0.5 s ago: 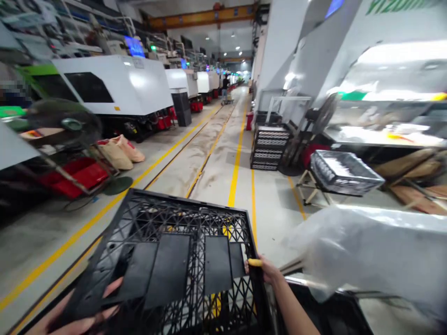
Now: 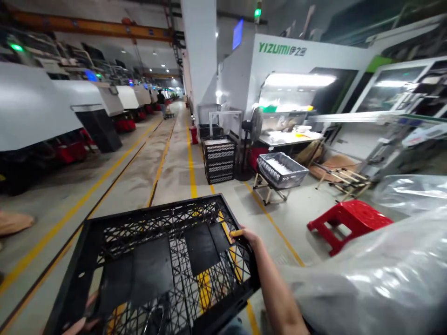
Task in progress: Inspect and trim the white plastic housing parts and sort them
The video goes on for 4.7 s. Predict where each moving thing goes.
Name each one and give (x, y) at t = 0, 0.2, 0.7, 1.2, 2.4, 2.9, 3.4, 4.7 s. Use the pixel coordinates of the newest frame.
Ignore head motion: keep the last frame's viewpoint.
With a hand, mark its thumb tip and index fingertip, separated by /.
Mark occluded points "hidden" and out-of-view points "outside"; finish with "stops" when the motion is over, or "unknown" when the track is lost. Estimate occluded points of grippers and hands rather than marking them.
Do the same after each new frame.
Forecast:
black plastic lattice crate: (164, 270) (184, 204) (243, 184) (276, 143) (290, 147) (304, 140) hidden hidden
clear plastic liner bag: hidden hidden hidden hidden hidden hidden (424, 191) (376, 177)
right hand: (231, 225)/(228, 228) (241, 189)/(241, 188) (272, 181)/(272, 183) (303, 150)/(308, 149) (317, 143)/(319, 144) (319, 156)/(324, 155) (364, 195)/(367, 200) (329, 181)/(329, 187)

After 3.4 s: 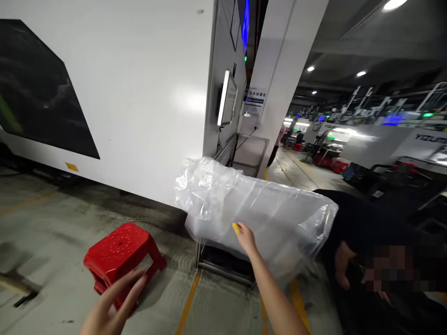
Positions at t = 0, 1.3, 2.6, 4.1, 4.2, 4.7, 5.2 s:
clear plastic liner bag: (213, 195) (232, 216) (243, 216) (257, 249) (257, 247) (270, 264) (243, 288)
left hand: (167, 248)/(164, 244) (235, 214)/(230, 209) (218, 243)/(221, 243) (155, 224)/(153, 227) (189, 223)/(187, 223) (259, 254)/(257, 259) (253, 281)/(238, 276)
right hand: (231, 228)/(232, 226) (256, 261)/(255, 260) (278, 209)/(278, 208) (329, 216)/(328, 213) (315, 222)/(315, 219) (285, 239)/(283, 241) (248, 270)/(249, 276)

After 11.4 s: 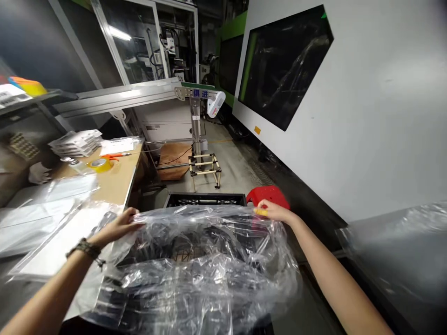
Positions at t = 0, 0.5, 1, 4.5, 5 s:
clear plastic liner bag: (199, 265) (198, 224) (200, 238) (227, 234) (202, 202)
left hand: (144, 223)/(142, 220) (170, 173)/(166, 178) (156, 201)/(153, 204) (238, 210)/(234, 211) (210, 197)/(212, 203)
right hand: (257, 212)/(258, 215) (241, 184)/(241, 185) (252, 206)/(249, 207) (342, 253)/(328, 245) unknown

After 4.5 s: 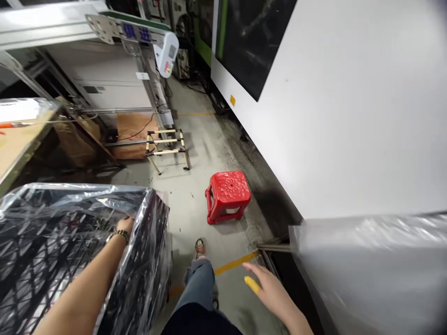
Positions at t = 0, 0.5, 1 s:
clear plastic liner bag: (87, 261) (62, 209) (18, 158)
left hand: (144, 214)/(140, 214) (96, 198)/(101, 205) (78, 150)/(73, 153)

